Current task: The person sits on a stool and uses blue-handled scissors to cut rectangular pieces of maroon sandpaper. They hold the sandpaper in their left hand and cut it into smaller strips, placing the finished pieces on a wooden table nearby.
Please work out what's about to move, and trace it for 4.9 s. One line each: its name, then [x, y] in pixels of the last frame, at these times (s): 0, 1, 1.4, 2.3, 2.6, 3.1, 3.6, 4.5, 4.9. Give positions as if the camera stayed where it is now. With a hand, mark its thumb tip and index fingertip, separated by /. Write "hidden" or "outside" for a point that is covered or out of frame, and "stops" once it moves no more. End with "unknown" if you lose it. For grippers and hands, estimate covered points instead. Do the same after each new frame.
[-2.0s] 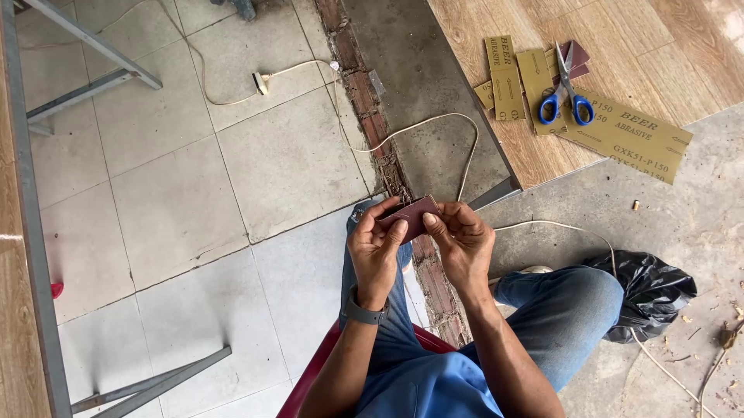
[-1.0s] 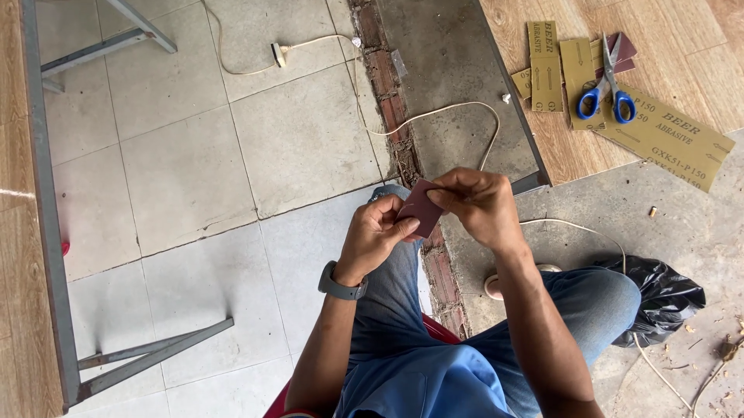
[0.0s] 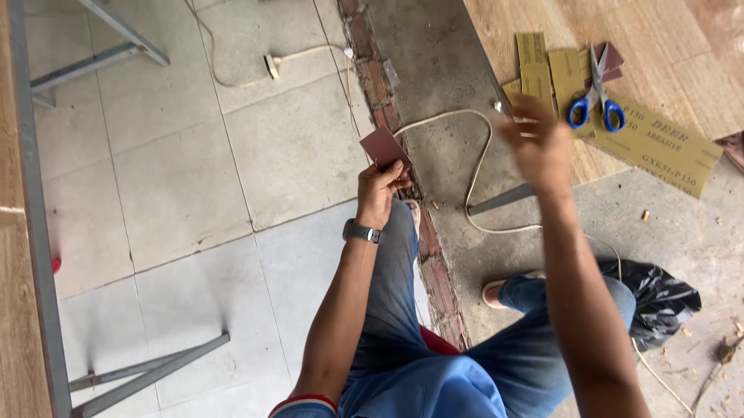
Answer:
blue-handled scissors: [596, 93] [599, 93] [606, 102] [517, 264] [522, 262] [533, 258] [523, 248] [514, 242] [508, 239]
maroon sandpaper piece: [385, 151] [390, 144] [392, 147] [472, 200] [474, 190] [470, 184] [478, 176] [476, 166] [473, 165]
left hand: [402, 163]/[402, 164] [403, 145]/[402, 144] [407, 148]/[403, 146] [489, 215]/[483, 205] [484, 211]/[477, 199] [483, 201]/[476, 189] [498, 195]/[491, 179] [489, 189]/[483, 169] [487, 179]/[477, 160]
right hand: [494, 122]/[513, 96] [593, 131]/[609, 124] [617, 135]/[601, 117] [491, 291]/[478, 245] [490, 273]/[482, 238] [489, 257]/[486, 220] [479, 247]/[483, 209] [465, 238]/[476, 205] [460, 233]/[473, 207]

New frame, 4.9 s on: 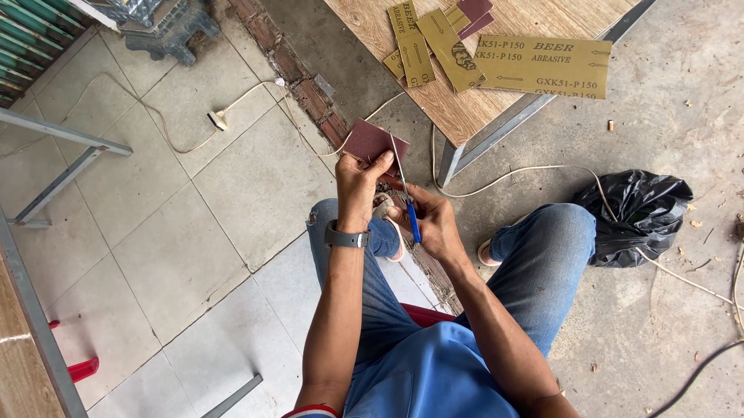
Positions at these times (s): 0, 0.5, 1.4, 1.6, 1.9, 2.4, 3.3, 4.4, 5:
blue-handled scissors: [408, 200] [409, 197] [406, 197] [405, 196] [407, 194] [406, 192] [408, 193] [442, 163] [555, 139]
maroon sandpaper piece: [374, 144] [383, 148] [382, 136] [391, 140] [392, 141] [395, 139] [397, 136] [436, 114] [443, 73]
left hand: [390, 151]/[379, 138] [398, 163]/[393, 157] [387, 157]/[388, 153] [393, 161]/[382, 143] [394, 159]/[377, 125] [396, 157]/[385, 115] [391, 158]/[376, 126] [394, 117]/[406, 132] [429, 91]/[427, 94]
right hand: [380, 209]/[387, 181] [387, 205]/[391, 183] [386, 202]/[380, 181] [388, 199]/[379, 181] [401, 198]/[388, 188] [406, 194]/[386, 196] [391, 206]/[390, 192] [427, 172]/[424, 168] [573, 153]/[520, 133]

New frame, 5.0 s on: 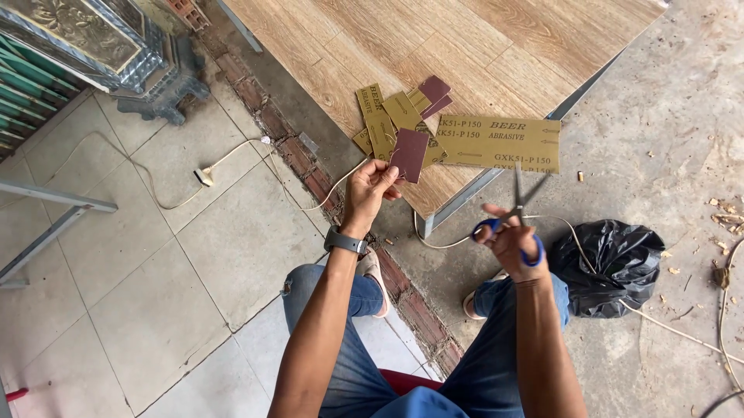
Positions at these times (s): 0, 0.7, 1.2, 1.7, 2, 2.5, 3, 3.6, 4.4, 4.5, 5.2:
blue-handled scissors: [517, 214] [533, 207] [523, 210] [500, 221] [505, 210] [449, 122] [445, 134] stops
maroon sandpaper piece: [408, 154] [477, 113] [469, 109] stops
maroon sandpaper strip with logo on olive back: [407, 118] [407, 118] [418, 131] [404, 122] [362, 158] [341, 233] [334, 261] [365, 264] [352, 243] [350, 239] [327, 218]
left hand: [397, 169]/[395, 170] [477, 94]/[470, 104] [428, 116]/[403, 119] [421, 142]/[411, 131] [361, 183]/[340, 152] [332, 246]/[336, 235] [336, 259]/[325, 230] [359, 256]/[364, 241] [332, 231]/[335, 222] [333, 228]/[335, 221] [315, 208]/[314, 200]
right hand: [535, 227]/[486, 204] [555, 225]/[502, 199] [548, 228]/[492, 203] [498, 253]/[482, 204] [485, 230]/[496, 200] [451, 156]/[449, 142] [350, 276]/[346, 272] [365, 264]/[378, 261] [351, 257]/[361, 247] [355, 248]/[361, 252] [338, 232]/[343, 238]

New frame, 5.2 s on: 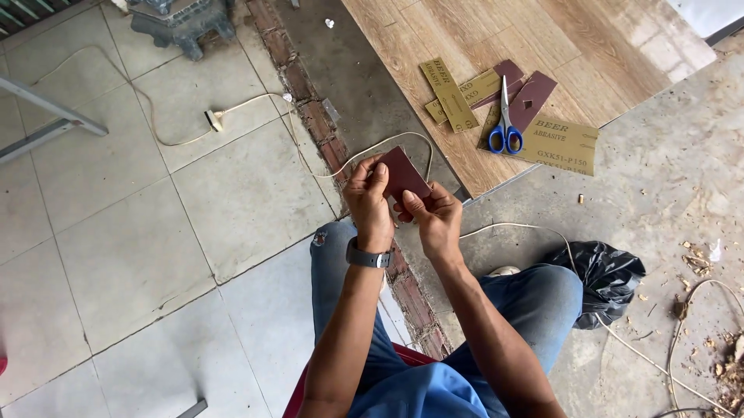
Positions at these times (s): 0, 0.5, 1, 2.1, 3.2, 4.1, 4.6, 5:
blue-handled scissors: [505, 122] [505, 122] [507, 120] [420, 251] [409, 260] stops
maroon sandpaper strip with logo on olive back: [401, 174] [376, 176] [350, 174] [374, 195] [386, 193] [391, 195] [397, 199] [402, 198]
left hand: [386, 163]/[386, 155] [375, 181]/[376, 172] [350, 181]/[355, 180] [377, 203]/[375, 197] [382, 208]/[379, 198] [397, 217]/[394, 217] [391, 218]/[391, 215] [382, 213]/[373, 183]
right hand: [403, 192]/[406, 199] [440, 176]/[447, 161] [506, 145]/[514, 141] [417, 280]/[401, 237] [393, 277]/[393, 242] [388, 270]/[390, 243] [405, 271]/[393, 244] [412, 270]/[389, 245]

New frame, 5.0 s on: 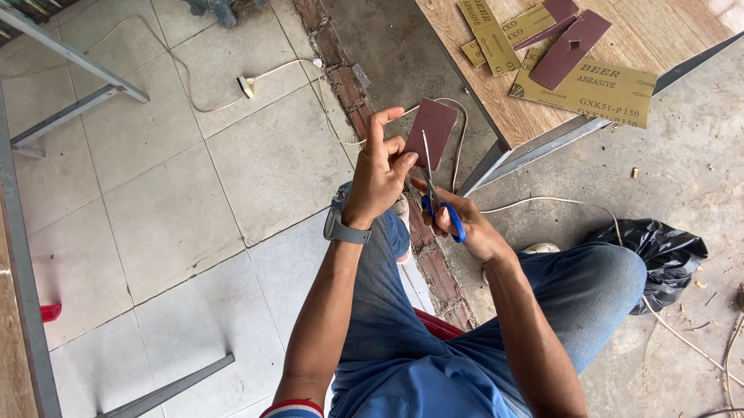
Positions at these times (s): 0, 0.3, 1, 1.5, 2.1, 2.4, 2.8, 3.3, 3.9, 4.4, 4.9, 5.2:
maroon sandpaper strip with logo on olive back: [430, 134] [427, 135] [445, 143] [447, 142] [446, 143] [438, 150] [443, 149] [395, 139] [410, 145] stops
left hand: [408, 151]/[399, 115] [405, 152]/[399, 116] [416, 159]/[407, 135] [421, 162]/[409, 135] [425, 166]/[416, 138] [420, 171]/[417, 151] [423, 170]/[418, 143] [403, 151]/[395, 150] [421, 163]/[419, 148] [418, 163]/[421, 160] [417, 162]/[419, 163] [420, 157]/[420, 154]
right hand: [439, 208]/[414, 187] [437, 212]/[414, 197] [436, 217]/[419, 192] [426, 215]/[422, 207] [418, 208]/[415, 192] [413, 218]/[415, 199] [421, 217]/[418, 193] [396, 210]/[393, 181] [423, 209]/[422, 206] [428, 204]/[422, 211] [438, 200]/[426, 216] [425, 198]/[422, 214]

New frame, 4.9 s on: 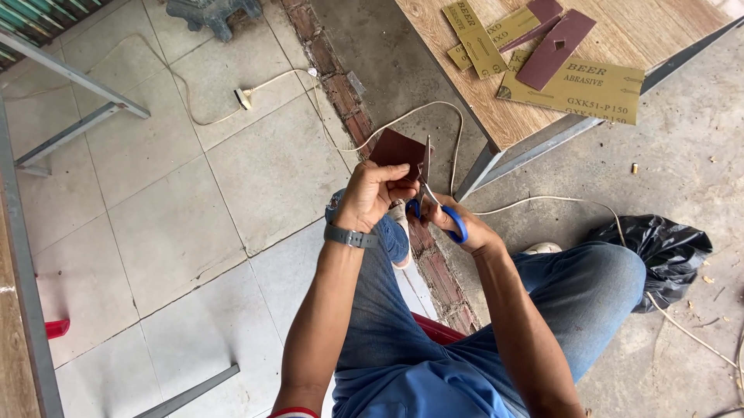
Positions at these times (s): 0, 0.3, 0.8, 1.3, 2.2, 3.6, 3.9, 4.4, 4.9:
blue-handled scissors: [427, 194] [426, 192] [439, 192] [450, 190] [460, 186] [464, 213] [519, 174] [559, 50] [524, 28]
maroon sandpaper strip with logo on olive back: [398, 153] [396, 149] [404, 153] [413, 154] [415, 127] outside stops
olive-backed sandpaper strip printed BEER: [473, 38] [473, 38] [473, 38] [473, 38] [473, 38] [472, 51] [458, 49] [439, 90] [427, 79]
left hand: [408, 168]/[410, 169] [410, 163]/[411, 160] [414, 163]/[416, 165] [424, 170]/[425, 170] [425, 139]/[422, 134] [479, 49]/[453, 10] [444, 17]/[424, 8] [399, 73]/[390, 75] [396, 76]/[395, 59]
right hand: [429, 206]/[419, 221] [417, 204]/[415, 220] [434, 213]/[419, 214] [450, 197]/[428, 210] [455, 199]/[430, 183] [443, 244]/[441, 224] [508, 212]/[470, 188] [552, 76]/[586, 59] [443, 86]/[440, 43]

